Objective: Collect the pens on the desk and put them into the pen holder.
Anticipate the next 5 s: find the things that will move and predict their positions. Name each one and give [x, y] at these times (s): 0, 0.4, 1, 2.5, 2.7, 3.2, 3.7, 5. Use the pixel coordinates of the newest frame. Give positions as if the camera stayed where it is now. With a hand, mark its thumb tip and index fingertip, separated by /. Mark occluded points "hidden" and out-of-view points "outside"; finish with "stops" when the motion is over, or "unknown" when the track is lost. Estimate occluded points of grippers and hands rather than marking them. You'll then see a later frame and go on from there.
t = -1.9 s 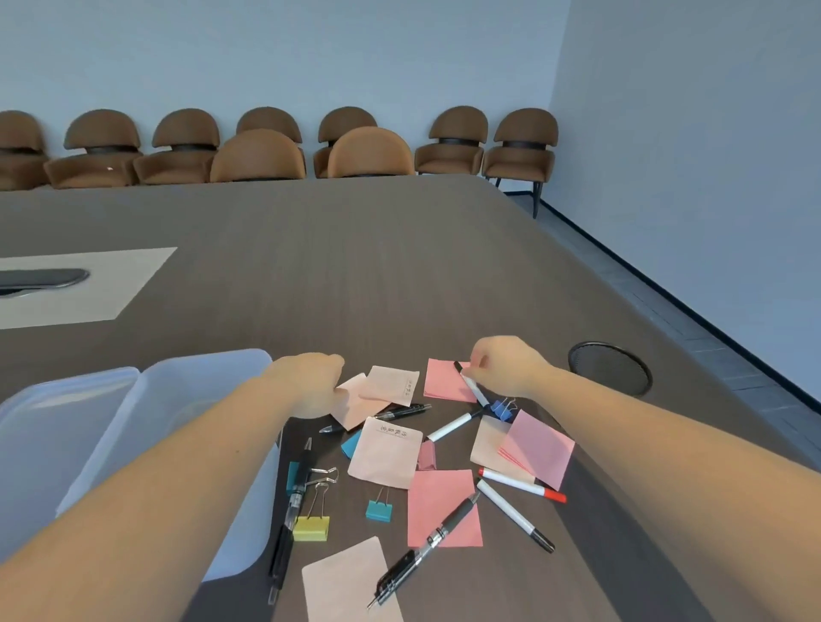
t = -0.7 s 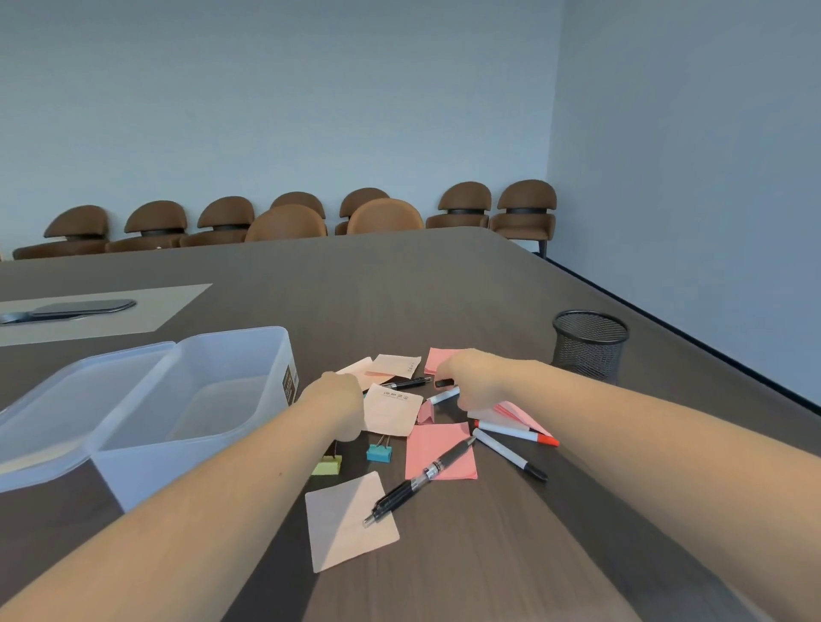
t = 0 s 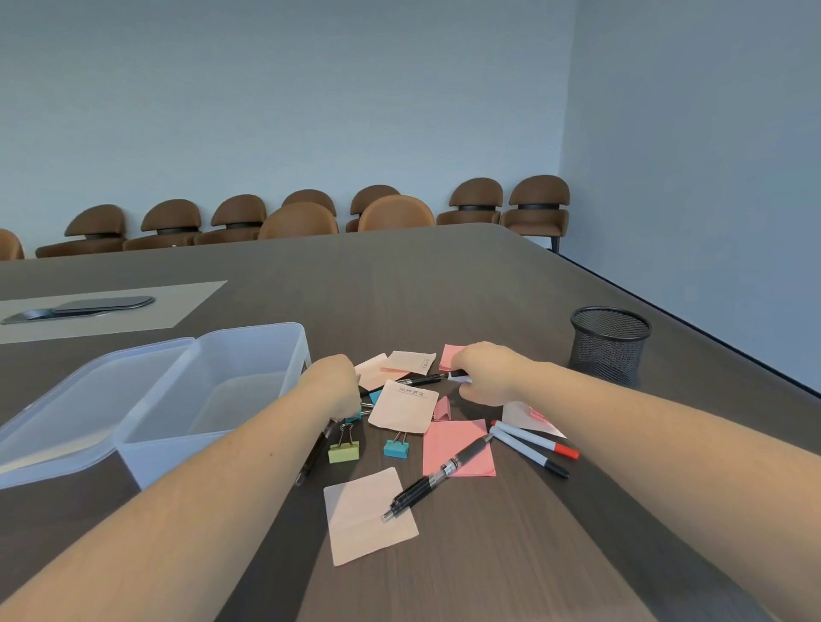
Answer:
black gel pen: [317, 449] [370, 334] [419, 362] [471, 415] [465, 365] [473, 325] [472, 339] [592, 252]
black gel pen with clear barrel: [440, 475] [440, 475] [440, 475] [430, 472] [434, 450] hidden hidden hidden
white marker with black cap: [458, 375] [472, 344] hidden hidden hidden hidden hidden hidden
white marker with dark cap: [463, 380] [475, 379] [494, 378] hidden hidden hidden hidden hidden
white marker with red cap: [536, 440] [536, 440] [536, 440] [516, 413] [518, 405] [525, 385] [531, 367] [631, 269]
white marker with black cap: [529, 453] [529, 453] [529, 453] [547, 456] hidden hidden hidden hidden
left hand: [345, 409]/[340, 389] [366, 337]/[363, 339] [407, 395]/[399, 376] [483, 447]/[463, 440] [471, 388]/[460, 387] [485, 331]/[485, 332] [486, 362]/[481, 353] [601, 271]/[596, 270]
right hand: [465, 380]/[462, 377] [482, 350]/[480, 357] [503, 425]/[521, 415] [536, 440]/[555, 453] [522, 381]/[538, 388] [513, 327]/[519, 350] [500, 367]/[526, 381] [607, 272]/[629, 282]

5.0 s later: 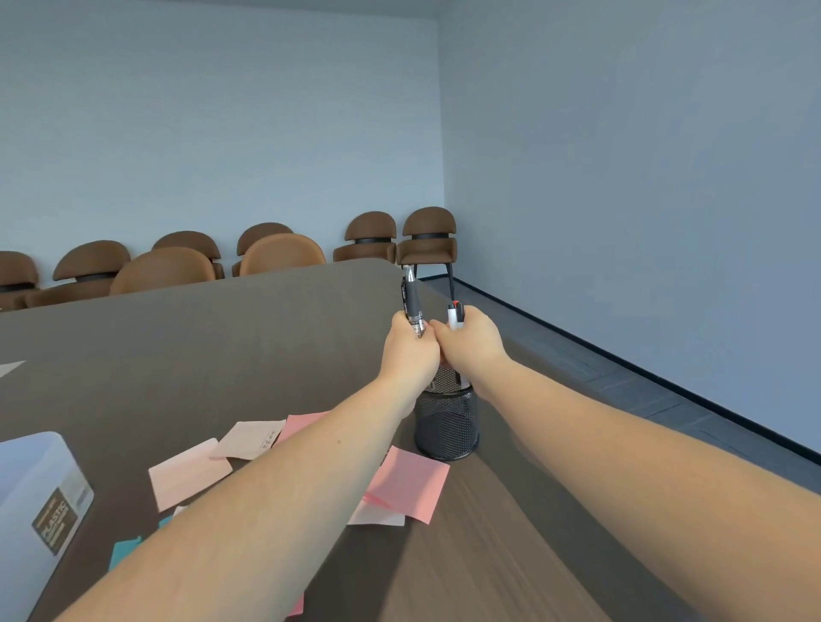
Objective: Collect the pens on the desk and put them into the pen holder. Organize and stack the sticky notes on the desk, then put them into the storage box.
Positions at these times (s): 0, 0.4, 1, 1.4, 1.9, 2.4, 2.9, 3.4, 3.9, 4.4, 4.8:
black gel pen: [412, 303] [421, 370] stops
pale sticky note with writing: [250, 440] [250, 440] [250, 440] [250, 440] [250, 440] [252, 441] [224, 415] [193, 476] [202, 474] [189, 446] [222, 495]
pale pink sticky note: [189, 473] [189, 473] [189, 473] [189, 473] [189, 473] [189, 473] [189, 473] [189, 473] [180, 502] hidden hidden
pink sticky note: [301, 426] [301, 426] [301, 426] [301, 426] [301, 426] [300, 435] [305, 417] [352, 469] [363, 490] [356, 494] [385, 485]
pink sticky note: [408, 483] [408, 483] [408, 483] [408, 483] [408, 483] [408, 483] [408, 483] [408, 483] [422, 493] [427, 510] [441, 510]
left hand: [426, 322]/[425, 319] [436, 343]/[408, 311] [320, 399]/[326, 404] [226, 443]/[236, 445] [218, 427]/[205, 431] [265, 432]/[229, 444] [223, 403]/[214, 410] [204, 459]/[190, 464] [203, 474]/[191, 466] [173, 420]/[167, 417] [208, 466]/[196, 484]
right hand: [436, 320]/[453, 331] [445, 338]/[442, 321] [360, 347]/[361, 355] [344, 438]/[351, 433] [328, 414]/[340, 406] [289, 449]/[327, 409] [322, 401]/[322, 403] [346, 449]/[363, 439] [359, 495]/[376, 451] [350, 502]/[366, 454] [375, 488]/[406, 453]

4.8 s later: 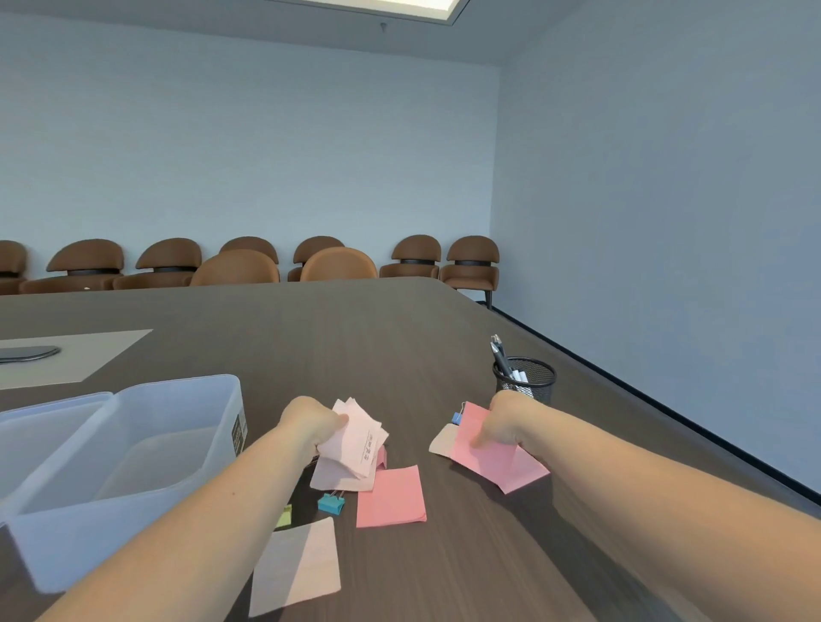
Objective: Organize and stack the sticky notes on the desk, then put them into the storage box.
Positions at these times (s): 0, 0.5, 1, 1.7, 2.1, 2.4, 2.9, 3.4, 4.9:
pale sticky note with writing: [355, 436] [363, 457] [346, 442] [390, 487] [388, 496] [383, 505] [361, 470] [293, 551] [366, 460]
pale sticky note with writing: [341, 475] [358, 479] hidden hidden hidden hidden hidden hidden hidden
blank pale sticky note: [296, 564] [296, 564] [296, 564] [296, 564] [296, 564] [296, 564] [296, 564] [276, 581] hidden
blank pale sticky note: [444, 441] [444, 441] [444, 441] [430, 443] [423, 444] [426, 433] [424, 411] [405, 438] hidden
pink sticky note: [484, 444] [501, 470] [468, 448] [449, 459] [449, 462] [447, 461] [447, 443] [434, 472] [413, 444]
pink sticky note: [391, 496] [391, 496] [391, 496] [391, 496] [395, 535] [402, 541] [384, 507] [318, 597] hidden
left hand: [339, 416]/[328, 429] [346, 458]/[332, 448] [326, 434]/[322, 430] [389, 486]/[382, 468] [396, 509]/[386, 468] [390, 500]/[373, 479] [367, 460]/[363, 433] [302, 542]/[297, 519] [354, 459]/[369, 434]
right hand: [472, 447]/[492, 428] [489, 470]/[506, 453] [467, 447]/[480, 431] [442, 465]/[455, 449] [438, 469]/[455, 437] [437, 469]/[452, 428] [444, 446]/[450, 422] [428, 477]/[428, 454] [406, 434]/[424, 429]

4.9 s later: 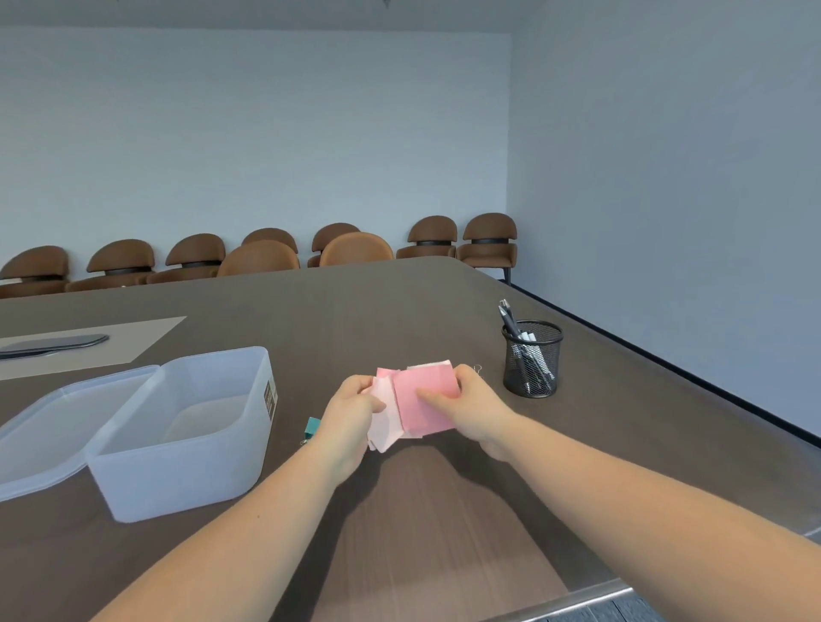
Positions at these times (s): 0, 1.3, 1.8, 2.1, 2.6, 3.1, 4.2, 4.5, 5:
pink sticky note: [426, 398] [423, 410] [428, 411] [418, 409] [419, 406] [419, 403] [414, 401] [413, 401] [388, 365]
left hand: [373, 413]/[386, 391] [378, 358]/[403, 388] [403, 373]/[407, 385] [393, 365]/[400, 386] [412, 382]/[406, 384] [408, 405]/[414, 397] [394, 411]/[390, 382] [388, 409]/[393, 386] [375, 363]/[376, 362]
right hand: [419, 389]/[436, 385] [441, 409]/[429, 372] [419, 391]/[421, 364] [424, 374]/[420, 371] [425, 366]/[421, 371] [436, 360]/[428, 369] [440, 415]/[436, 371] [448, 409]/[427, 384] [434, 379]/[425, 354]

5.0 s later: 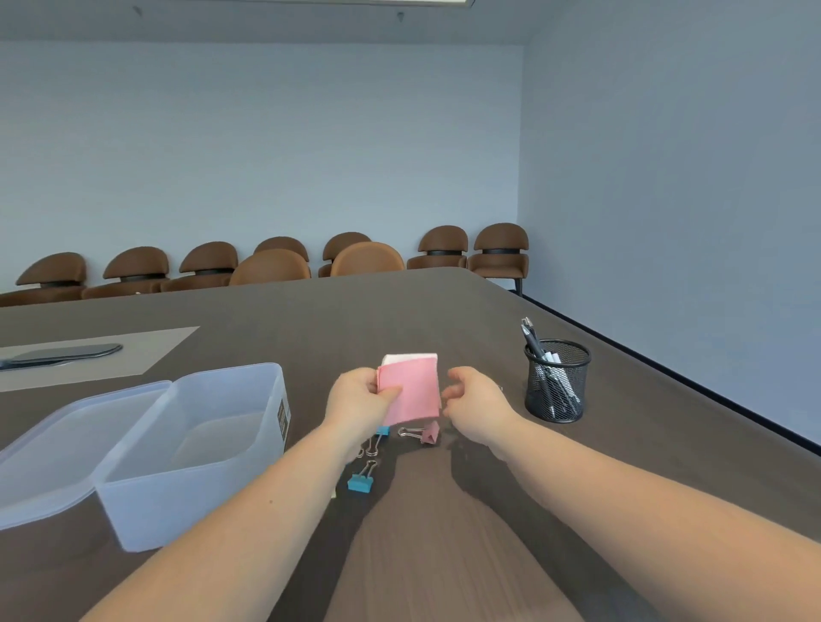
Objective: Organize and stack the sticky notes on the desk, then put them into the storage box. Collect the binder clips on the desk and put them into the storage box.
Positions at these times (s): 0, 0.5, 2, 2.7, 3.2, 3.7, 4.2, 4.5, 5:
pink sticky note: [409, 389] [232, 374] [227, 449] [211, 433] stops
teal binder clip: [329, 451] [329, 451] [329, 451] [329, 451] [344, 451] [357, 452] [366, 424] [371, 387] [392, 397]
pink binder clip: [430, 433] [430, 433] [430, 433] [430, 433] [430, 434] [444, 414] [468, 406] [467, 406] hidden
left hand: [394, 385]/[396, 384] [219, 377]/[209, 377] [242, 424]/[238, 427] [373, 448]/[360, 431] [360, 433]/[346, 420] [352, 423]/[348, 419] [368, 418]/[356, 421] [404, 392]/[367, 407] [377, 406]/[376, 403]
right hand: [455, 403]/[446, 375] [276, 389]/[287, 415] [263, 416]/[273, 436] [398, 416]/[406, 419] [422, 450]/[412, 420] [438, 415]/[429, 400] [467, 406]/[456, 387] [463, 409]/[461, 406] [465, 400]/[469, 396]

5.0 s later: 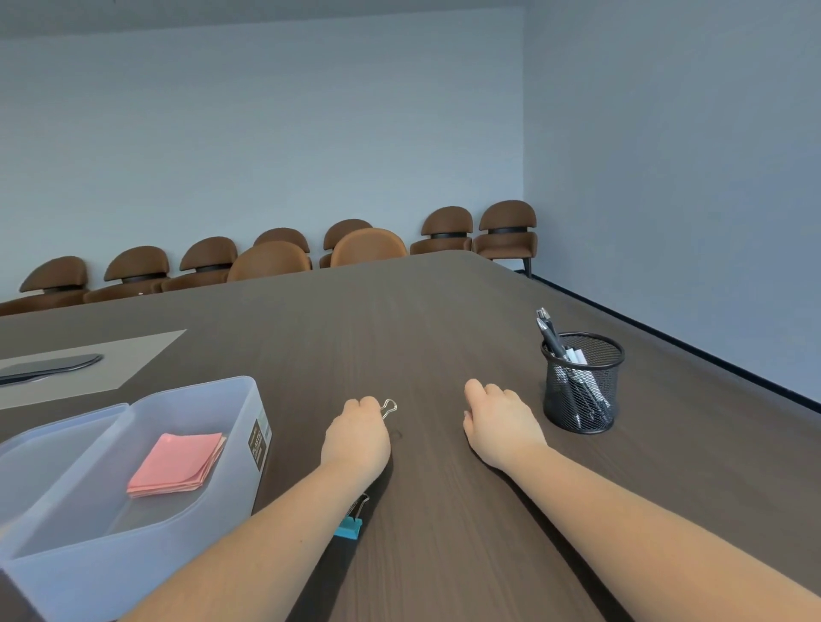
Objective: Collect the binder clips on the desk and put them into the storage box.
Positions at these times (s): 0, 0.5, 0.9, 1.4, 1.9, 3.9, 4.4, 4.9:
yellow binder clip: [309, 536] [309, 536] [317, 540] hidden hidden [167, 505] stops
teal binder clip: [349, 527] [349, 527] [349, 527] [343, 530] [327, 511] hidden hidden hidden
teal binder clip: [386, 409] [320, 423] [309, 488] hidden hidden hidden hidden hidden
translucent storage box lid: [49, 468] [49, 468] [49, 468] [49, 468] [49, 468] [49, 468] [46, 471] [131, 367]
left hand: [369, 421]/[368, 417] [302, 449]/[313, 451] [329, 518]/[309, 511] [321, 542]/[301, 564] [315, 528]/[313, 520] [20, 497]/[23, 534] outside outside
right hand: [472, 409]/[476, 404] [474, 426]/[476, 427] [361, 467]/[383, 467] [341, 547]/[375, 505] [331, 535]/[323, 503] [156, 482]/[173, 467] [216, 467]/[191, 486] [224, 461]/[213, 467]

